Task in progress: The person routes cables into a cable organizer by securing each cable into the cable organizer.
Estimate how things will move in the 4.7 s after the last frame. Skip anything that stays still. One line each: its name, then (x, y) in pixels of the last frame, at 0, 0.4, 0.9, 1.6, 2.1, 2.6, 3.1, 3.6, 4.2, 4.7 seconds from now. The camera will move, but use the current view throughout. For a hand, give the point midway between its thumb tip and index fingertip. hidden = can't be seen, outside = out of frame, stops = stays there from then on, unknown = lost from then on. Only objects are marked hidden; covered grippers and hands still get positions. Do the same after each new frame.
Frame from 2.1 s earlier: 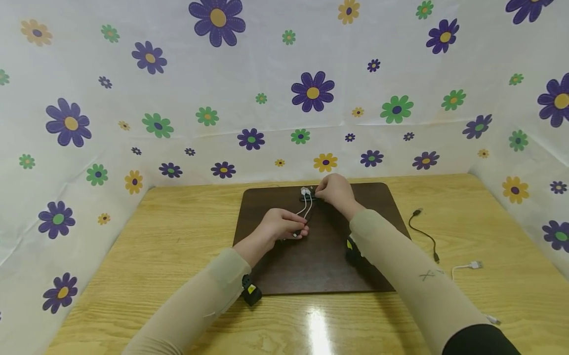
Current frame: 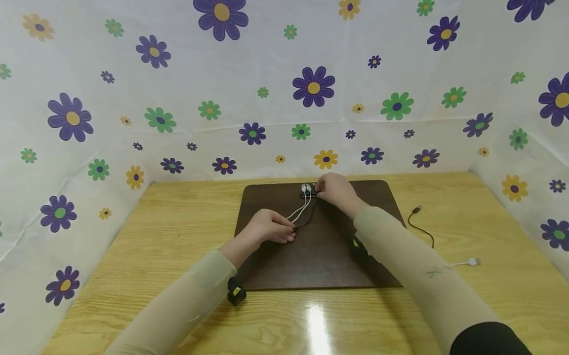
left hand: (284, 225) (281, 226) (283, 226) (291, 230) (300, 228) (313, 231) (324, 236) (334, 239) (345, 243) (357, 246)
right hand: (307, 192) (310, 194) (307, 203) (304, 214) (313, 221) (324, 231) (337, 237) (349, 242) (364, 248) (381, 253)

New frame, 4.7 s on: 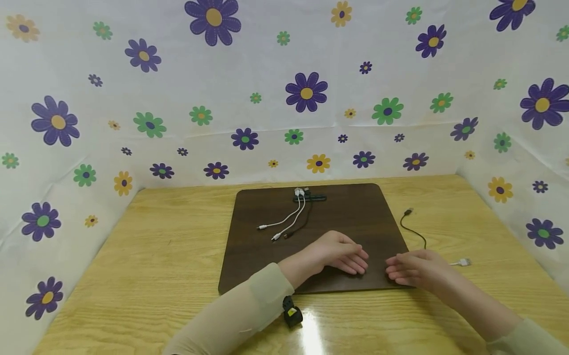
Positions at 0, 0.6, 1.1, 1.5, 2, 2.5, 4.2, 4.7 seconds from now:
white USB cable: (454, 263) (454, 263) (454, 263) (454, 263) (454, 263) (454, 263) (449, 289) (450, 291)
left hand: (351, 249) (364, 255) (371, 259) (380, 259) (393, 263) (409, 270) unknown
right hand: (375, 256) (389, 259) (410, 260) (425, 257) (444, 258) (460, 266) (449, 287) (443, 288)

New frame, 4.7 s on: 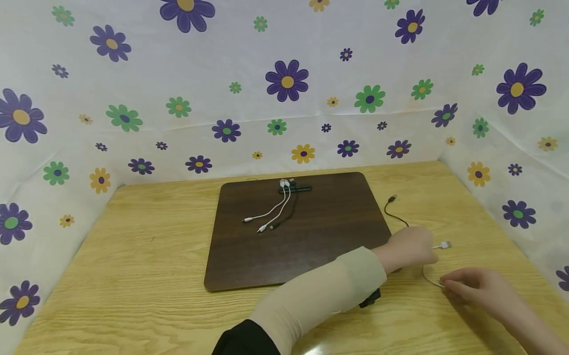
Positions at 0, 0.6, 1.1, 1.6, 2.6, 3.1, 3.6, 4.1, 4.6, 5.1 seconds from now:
white USB cable: (425, 275) (424, 277) (421, 281) (418, 278) (418, 272) (416, 261) (412, 254) (400, 253) (388, 252) (382, 251)
right hand: (424, 273) (418, 281) (418, 281) (419, 283) (419, 279) (416, 268) (412, 266) (401, 262) (391, 261) (383, 260)

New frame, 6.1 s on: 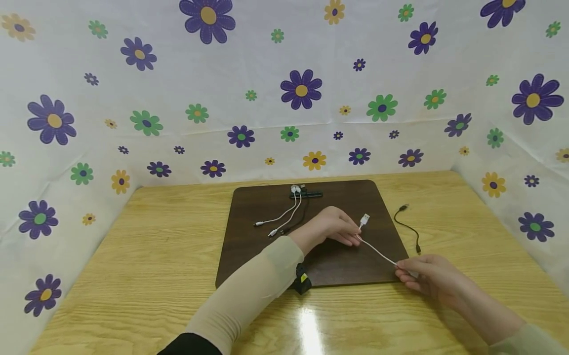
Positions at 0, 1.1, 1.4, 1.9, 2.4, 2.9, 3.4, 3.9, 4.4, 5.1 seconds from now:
white USB cable: (379, 252) (365, 240) (359, 236) (350, 232) (344, 229) (337, 224) (334, 218) (330, 216) (327, 214) (323, 211)
left hand: (347, 229) (334, 221) (330, 219) (322, 215) (317, 211) (312, 207) (309, 202) (305, 199) (303, 196) (300, 194)
right hand: (379, 261) (365, 247) (359, 244) (351, 240) (345, 236) (340, 231) (336, 225) (331, 223) (328, 220) (322, 215)

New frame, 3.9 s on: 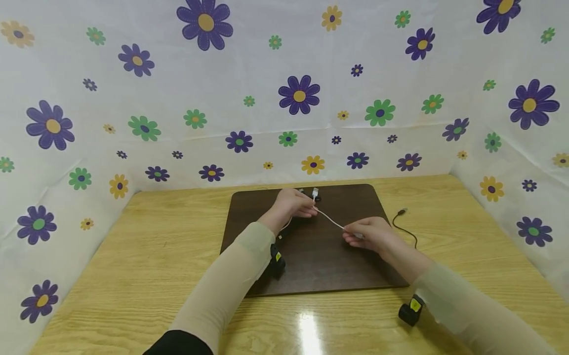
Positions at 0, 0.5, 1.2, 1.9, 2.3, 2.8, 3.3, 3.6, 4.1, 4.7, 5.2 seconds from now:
white USB cable: (330, 219) (327, 217) (323, 214) (322, 212) (322, 211) (324, 209) (323, 213) (321, 213) (319, 214) stops
right hand: (331, 226) (328, 223) (322, 218) (322, 216) (323, 214) (327, 212) (323, 216) (321, 216) (319, 218) stops

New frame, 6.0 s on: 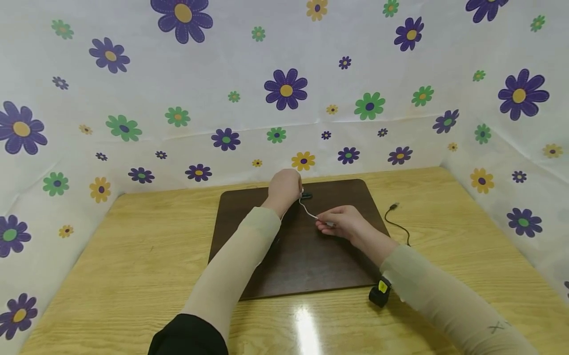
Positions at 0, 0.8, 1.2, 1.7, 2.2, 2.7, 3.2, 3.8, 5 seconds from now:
left hand: (289, 192) (289, 189) (290, 188) (289, 189) (289, 190) (287, 194) (290, 192) (307, 197) (340, 209)
right hand: (306, 216) (306, 216) (306, 216) (306, 216) (306, 217) (306, 218) (307, 216) (315, 211) (346, 213)

